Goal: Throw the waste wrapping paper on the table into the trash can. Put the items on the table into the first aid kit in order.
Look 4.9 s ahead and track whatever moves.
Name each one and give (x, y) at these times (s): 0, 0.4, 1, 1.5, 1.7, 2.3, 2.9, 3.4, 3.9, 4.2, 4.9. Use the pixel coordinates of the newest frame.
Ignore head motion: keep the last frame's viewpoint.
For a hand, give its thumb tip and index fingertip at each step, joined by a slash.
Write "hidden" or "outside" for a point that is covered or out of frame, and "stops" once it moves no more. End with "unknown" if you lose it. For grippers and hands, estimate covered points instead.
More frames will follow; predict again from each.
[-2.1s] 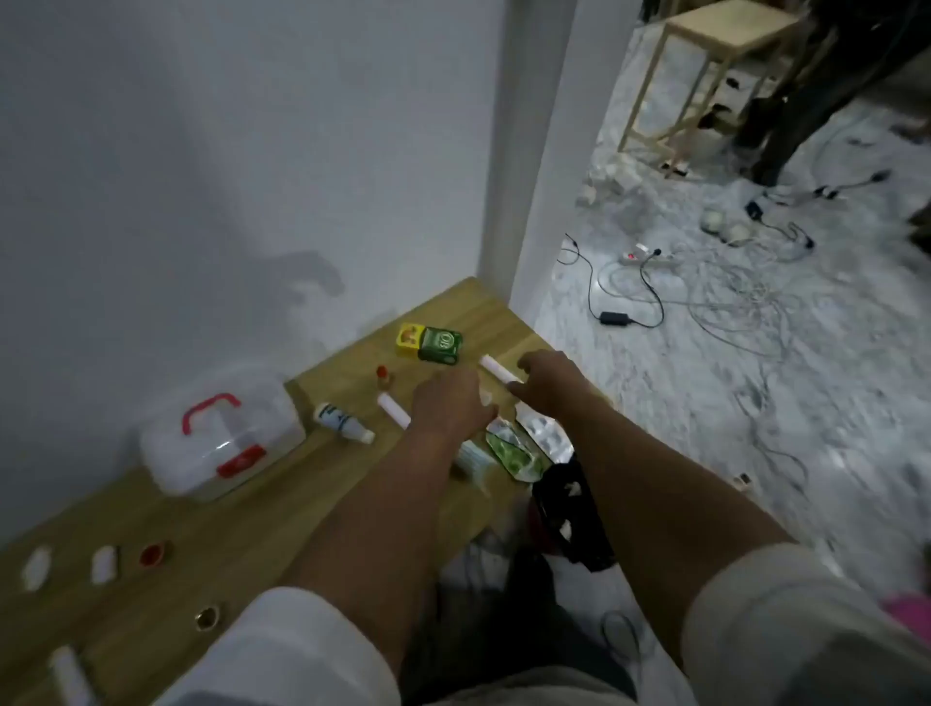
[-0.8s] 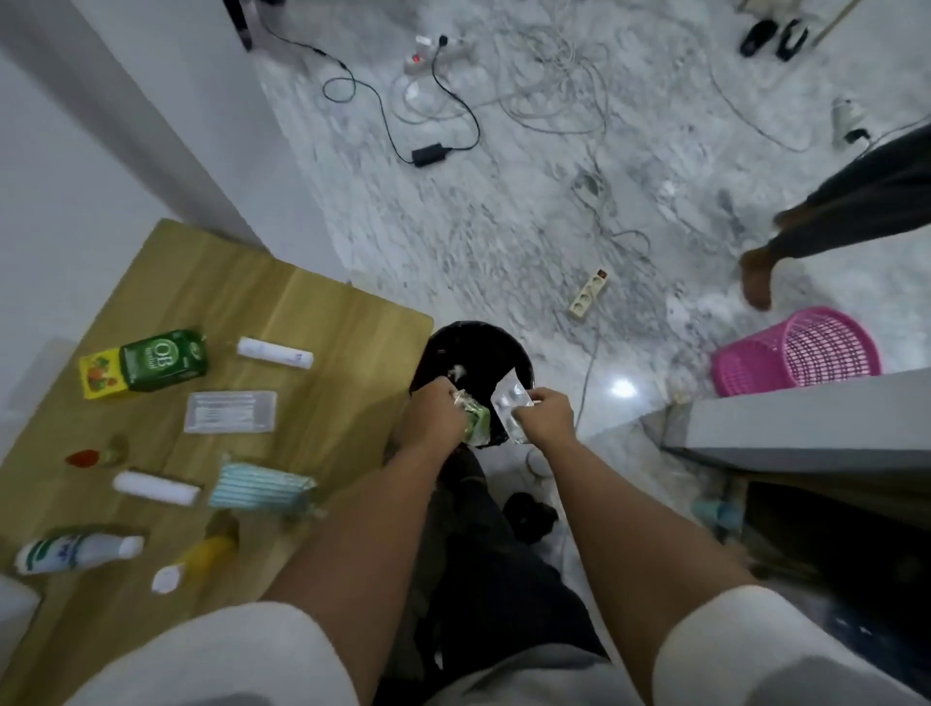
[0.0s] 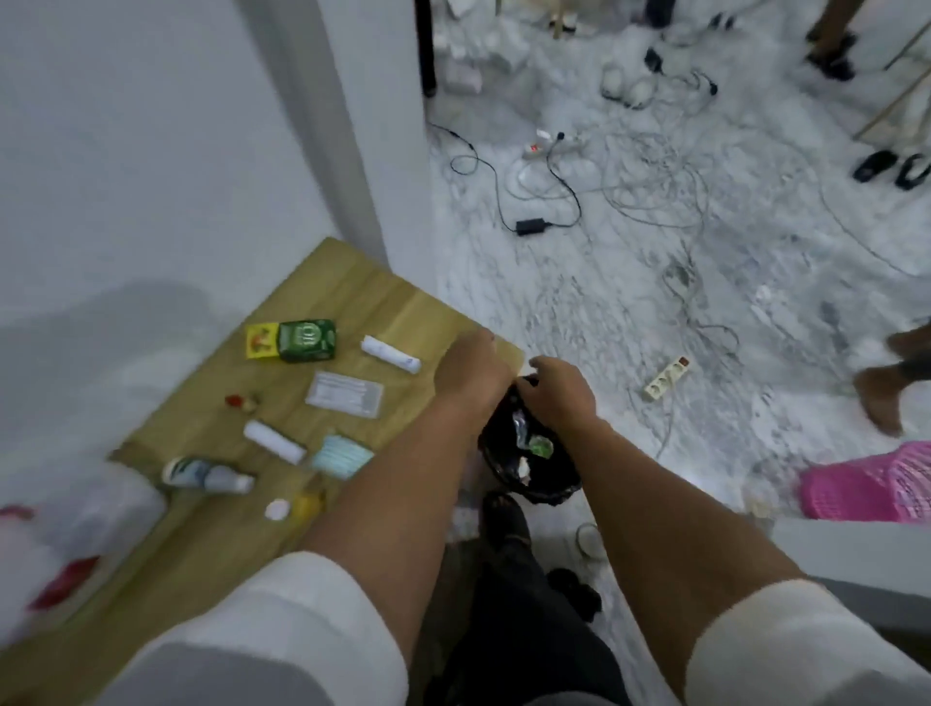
white first aid kit with red latch: (65, 546) (65, 546) (97, 507) (78, 504) (96, 540) (165, 581) (159, 586) (159, 590) (162, 615) (181, 624) (180, 584)
left hand: (495, 361)/(491, 342) (127, 456)/(115, 428) outside outside outside outside outside outside outside outside outside
right hand: (519, 383)/(533, 364) (202, 414)/(228, 383) (5, 531)/(52, 467) (29, 524)/(68, 466) (80, 557)/(107, 528) (181, 634)/(181, 606) (162, 657)/(155, 607) (223, 690)/(153, 680) outside outside/(87, 696) outside/(88, 498)

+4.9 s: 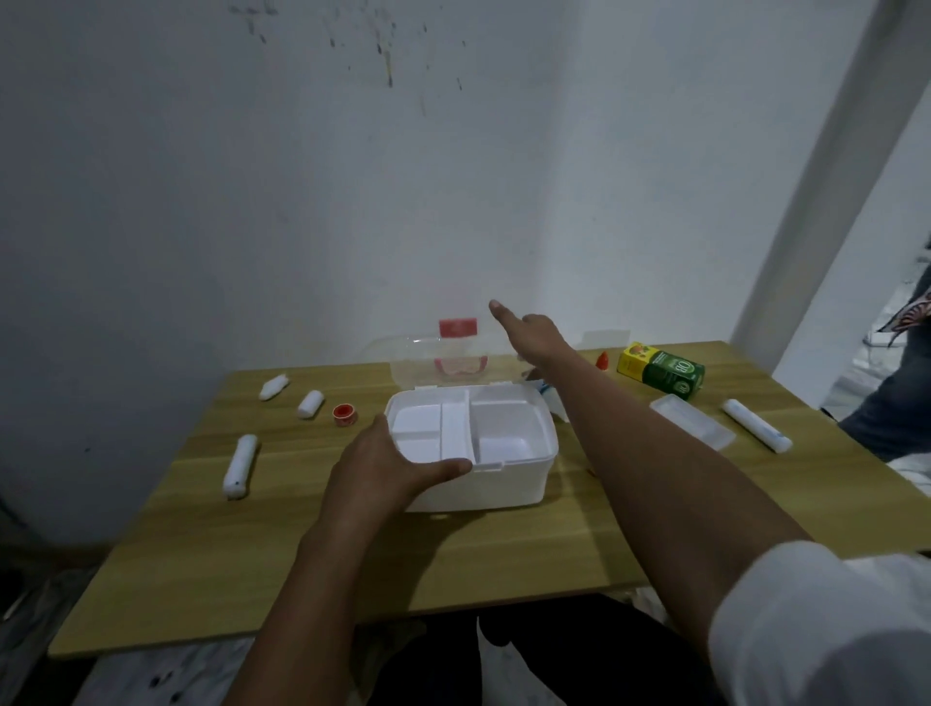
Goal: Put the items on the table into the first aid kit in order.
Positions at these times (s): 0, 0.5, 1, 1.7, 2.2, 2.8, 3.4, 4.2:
green and yellow medicine box: (662, 370) (662, 370) (651, 364) (529, 405) (474, 417) (483, 431) stops
flat clear plastic case: (692, 422) (692, 422) (692, 422) (692, 422) (692, 422) (690, 424) (687, 426) (540, 349)
left hand: (473, 464)/(413, 409) (486, 459)/(418, 394) (480, 451)/(421, 392) (475, 456)/(420, 400) (470, 453)/(413, 398) stops
right hand: (491, 297)/(515, 330) (637, 340)/(639, 336) (674, 386)/(683, 369) (556, 411)/(546, 371) (477, 434)/(477, 428) (518, 377)/(515, 356) (690, 412)/(696, 411) (568, 377)/(560, 338)

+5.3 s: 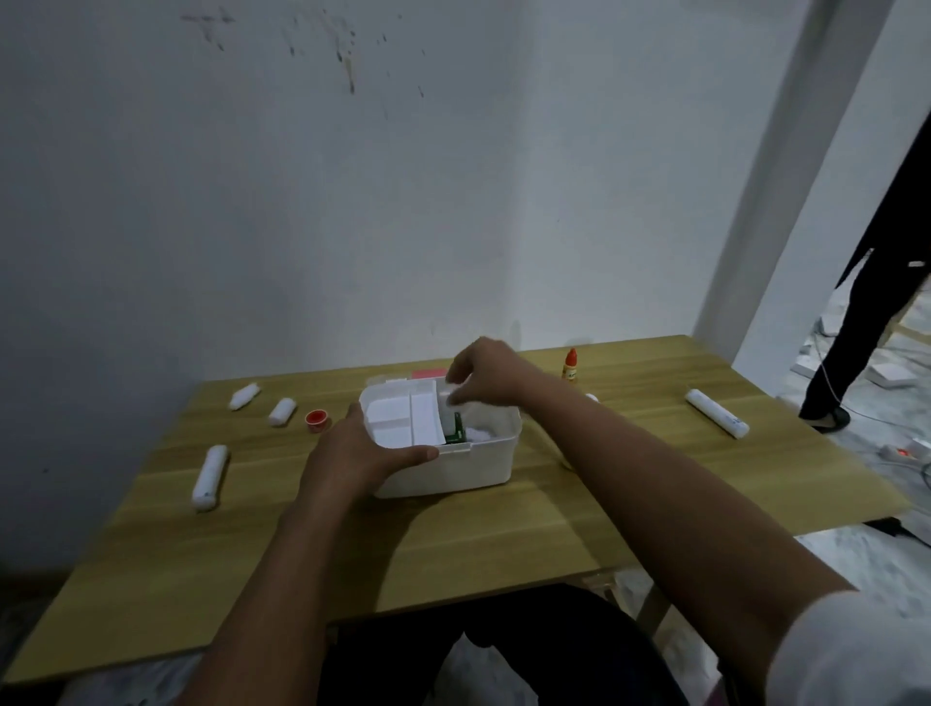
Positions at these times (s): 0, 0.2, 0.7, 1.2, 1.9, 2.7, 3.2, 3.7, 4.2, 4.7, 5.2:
stack of blue face masks: (645, 459) (645, 459) (651, 466) (532, 379) (484, 425) (463, 419) (452, 416) stops
white bottle with blue-green label: (532, 405) (532, 405) (532, 405) (532, 405) (532, 405) (532, 405) (532, 405) (512, 380) (483, 350) (489, 421) (497, 395)
right hand: (452, 403)/(453, 382) (513, 358)/(507, 352) (645, 490)/(673, 451) (552, 394)/(551, 363) (495, 427)/(480, 415) (459, 434)/(456, 429) (497, 364)/(496, 364) (526, 390)/(532, 388) (492, 319)/(494, 303) (482, 373)/(475, 368) (567, 409)/(576, 377)

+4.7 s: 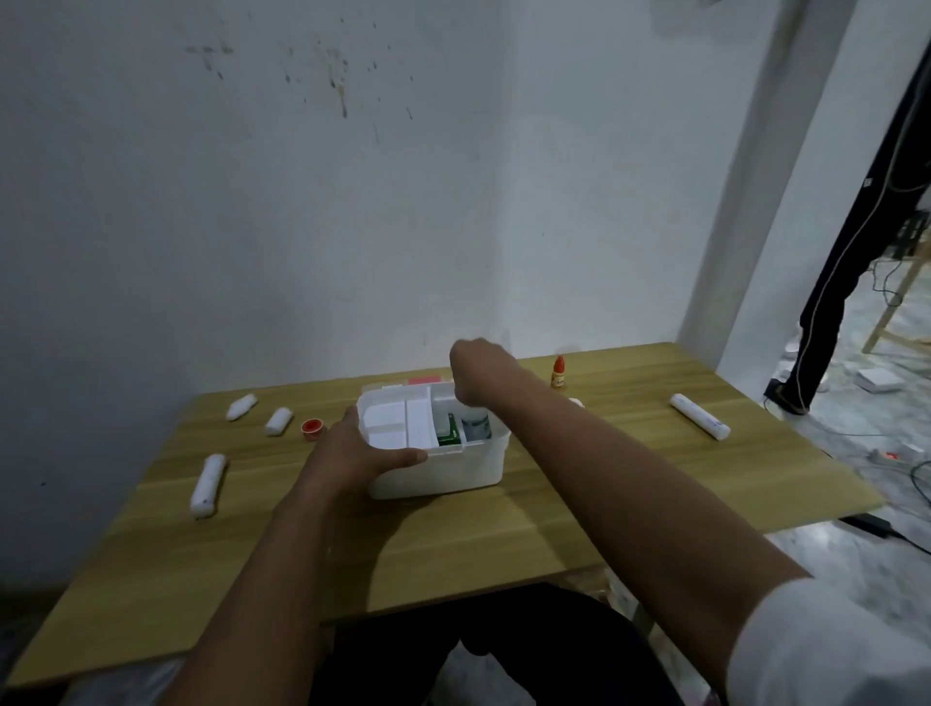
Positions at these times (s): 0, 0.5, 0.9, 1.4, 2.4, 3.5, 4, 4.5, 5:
white bottle with blue-green label: (476, 424) (491, 392) stops
yellow bottle with white cap: (572, 451) (577, 454) (546, 397) (483, 423) (494, 409) stops
small bottle with red pointed cap: (559, 373) (559, 373) (559, 373) (559, 373) (558, 371) hidden (475, 419) stops
white gauze roll: (700, 416) (700, 416) (700, 416) (700, 416) (700, 416) (700, 416) (700, 416) (681, 402) (575, 401)
left hand: (424, 449)/(381, 401) (430, 454)/(381, 408) (428, 456)/(379, 411) (425, 451)/(384, 403) (430, 436)/(395, 390) (436, 440)/(394, 397) stops
right hand: (471, 379)/(464, 374) (551, 411)/(559, 380) (554, 359)/(555, 351) (481, 399)/(476, 388) (565, 370)/(564, 350) (476, 413)/(469, 400) (510, 363)/(505, 363) (691, 434)/(685, 423) (571, 407)/(582, 417)

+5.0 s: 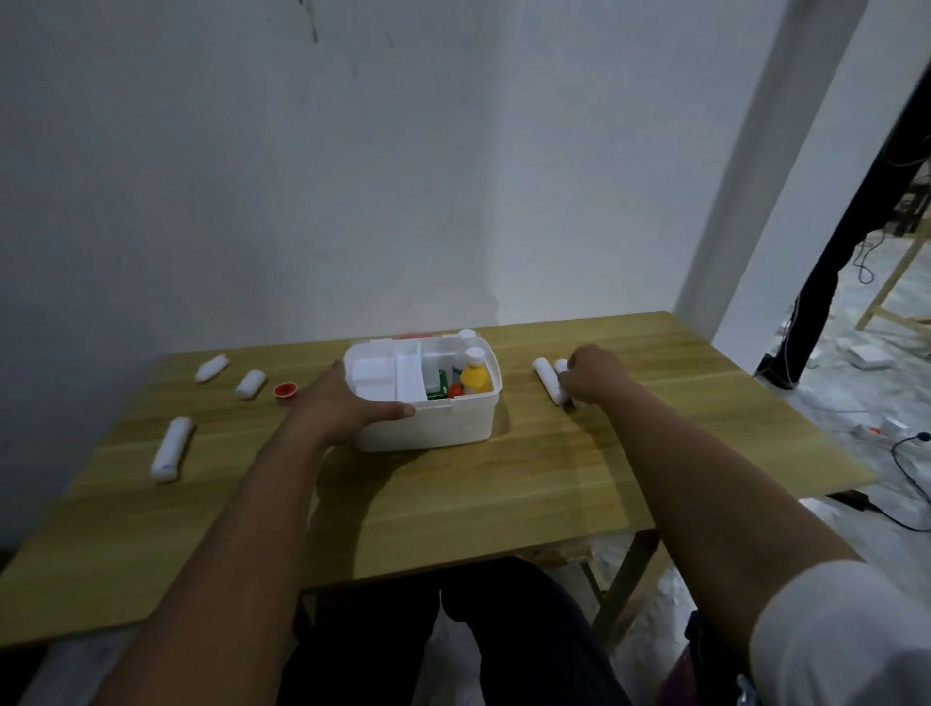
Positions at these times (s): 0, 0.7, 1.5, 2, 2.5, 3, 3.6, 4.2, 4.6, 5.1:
white gauze roll: (563, 370) (514, 302) (489, 360) (455, 368) hidden hidden hidden (484, 375) stops
white gauze roll: (550, 380) (503, 296) (470, 355) (440, 380) (440, 369) (440, 359) (464, 380) stops
white-rimmed tape roll: hidden hidden hidden hidden hidden hidden hidden (293, 457) (294, 438) (289, 423)
left hand: (415, 405)/(371, 360) (412, 408)/(368, 366) (411, 410)/(363, 366) (411, 410)/(362, 367) (410, 411)/(365, 367) (398, 395)/(354, 352) (418, 410)/(375, 366) (323, 437)/(295, 414) (304, 427)/(291, 413) (319, 430)/(294, 381)
right hand: (559, 375)/(570, 387) (501, 319)/(516, 290) (455, 391)/(484, 341) (450, 356)/(456, 340) (443, 391)/(444, 364) (443, 348)/(437, 322) (462, 357)/(486, 336) (456, 415)/(466, 336) (459, 412)/(458, 341) (454, 412)/(457, 333)

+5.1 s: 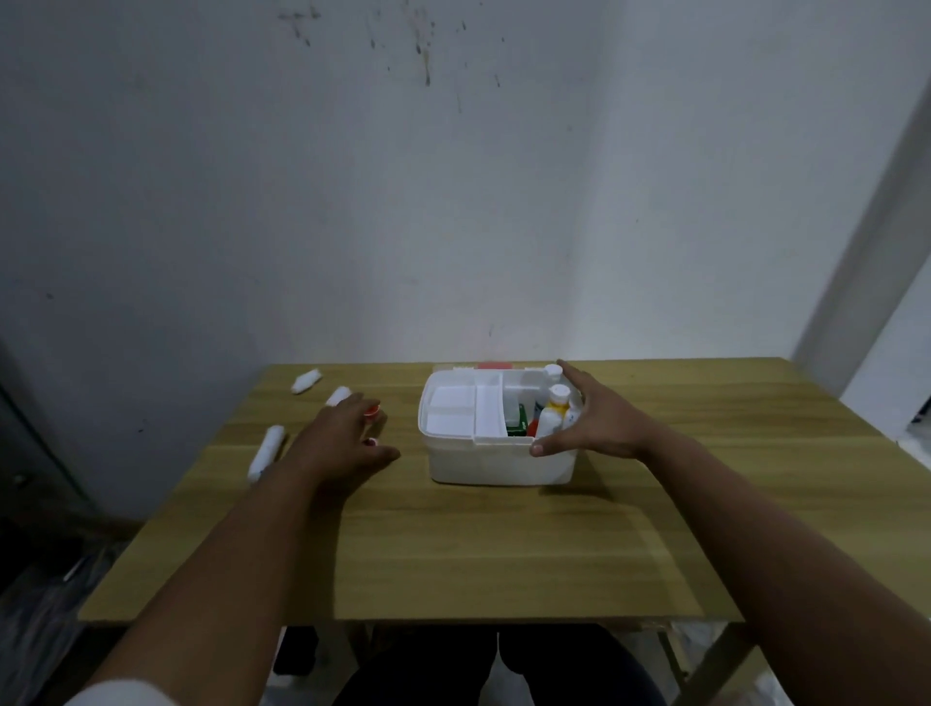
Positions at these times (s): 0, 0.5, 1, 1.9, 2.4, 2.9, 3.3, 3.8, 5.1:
red tape roll: (371, 413) (366, 424) (364, 429) (450, 397) (454, 390) (458, 385) (456, 411) stops
white-rimmed tape roll: (371, 443) (367, 441) (364, 444) (460, 410) (485, 417) (447, 415) stops
left hand: (398, 453)/(378, 401) (393, 459)/(377, 418) (375, 454)/(370, 416) (474, 429)/(452, 407) (477, 401)/(472, 385) (471, 390)/(465, 369) (452, 409)/(439, 395) (447, 415)/(440, 399) (348, 402)/(314, 371)

